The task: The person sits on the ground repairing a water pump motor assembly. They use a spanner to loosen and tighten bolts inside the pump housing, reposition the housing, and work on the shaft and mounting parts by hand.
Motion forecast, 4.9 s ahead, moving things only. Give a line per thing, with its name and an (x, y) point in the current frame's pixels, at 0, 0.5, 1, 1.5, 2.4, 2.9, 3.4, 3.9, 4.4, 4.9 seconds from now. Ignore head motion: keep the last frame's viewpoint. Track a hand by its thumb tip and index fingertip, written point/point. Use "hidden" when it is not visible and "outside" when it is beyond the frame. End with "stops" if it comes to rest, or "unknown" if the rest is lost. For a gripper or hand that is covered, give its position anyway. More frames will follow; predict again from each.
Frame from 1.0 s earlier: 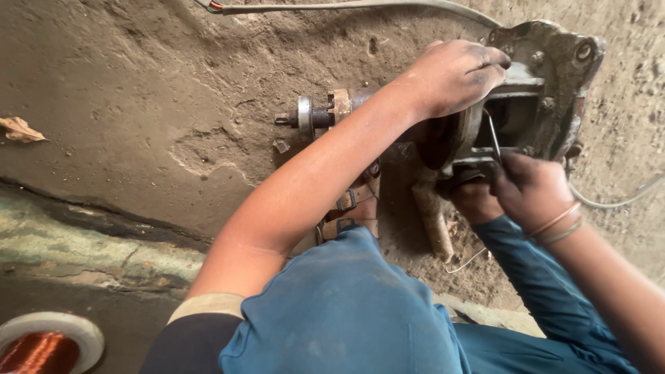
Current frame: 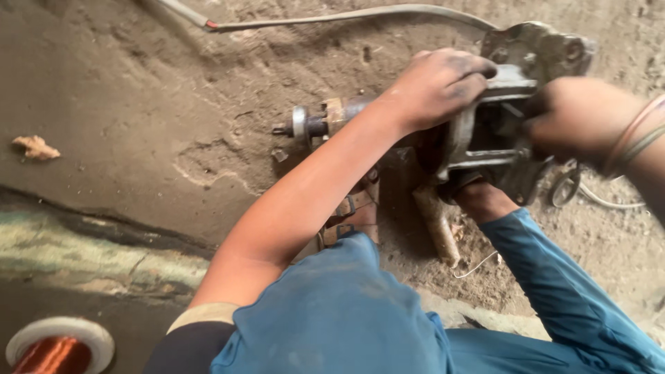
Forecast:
metal pump housing with rotor shaft: (490, 119) (500, 118) (495, 117) (487, 120) (485, 129) (492, 127) (482, 126) (473, 124) (466, 120) (453, 140)
silver ring spanner: (517, 113) (489, 149) (502, 130) (504, 120) (514, 119) (474, 159) (466, 157) (458, 155) (450, 152) (458, 112)
left hand: (480, 79)/(491, 66) (471, 77)/(486, 67) (481, 71)/(488, 65) (473, 79)/(482, 66) (458, 82)/(477, 66) (457, 81)/(474, 67) (462, 79)/(475, 72) (449, 79)/(462, 71) (436, 72)/(449, 71) (432, 100)/(443, 75)
right hand: (530, 132)/(533, 141) (483, 164)/(483, 157) (506, 140)/(509, 147) (516, 125)/(527, 135) (529, 143)/(539, 148) (471, 174)/(471, 165) (512, 117)/(518, 128) (514, 130)/(521, 142) (451, 173)/(449, 173) (467, 101)/(465, 112)

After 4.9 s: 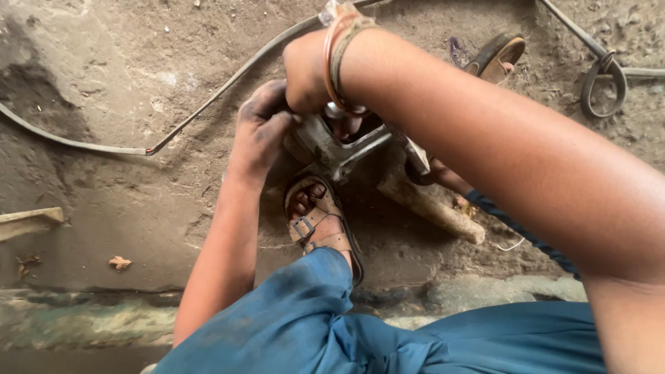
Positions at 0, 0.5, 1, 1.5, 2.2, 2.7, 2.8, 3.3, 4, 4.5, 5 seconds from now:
metal pump housing with rotor shaft: (351, 130) (339, 133) (339, 78) (350, 102) (339, 89) (354, 102) (352, 103) (354, 105) (353, 105) (357, 103) (346, 117)
silver ring spanner: (336, 105) (289, 66) (325, 123) (377, 157) (359, 93) (377, 160) (378, 162) (375, 166) (400, 97) (372, 171) (327, 33)
left hand: (298, 113)/(303, 84) (301, 114)/(301, 87) (300, 108)/(305, 75) (308, 102)/(312, 73) (303, 104)/(312, 73) (299, 104)/(314, 75) (300, 104)/(313, 75) (302, 103)/(316, 74) (303, 97)/(318, 68) (302, 98)/(317, 69) (304, 79)/(309, 57)
right hand: (310, 103)/(328, 107) (310, 93)/(312, 96) (317, 121)/(331, 116) (361, 139)/(362, 125) (326, 104)/(336, 107) (358, 142)/(356, 129) (360, 144)/(356, 130) (361, 151)/(357, 139) (351, 90)/(350, 93) (358, 152)/(346, 137) (308, 64)/(315, 68)

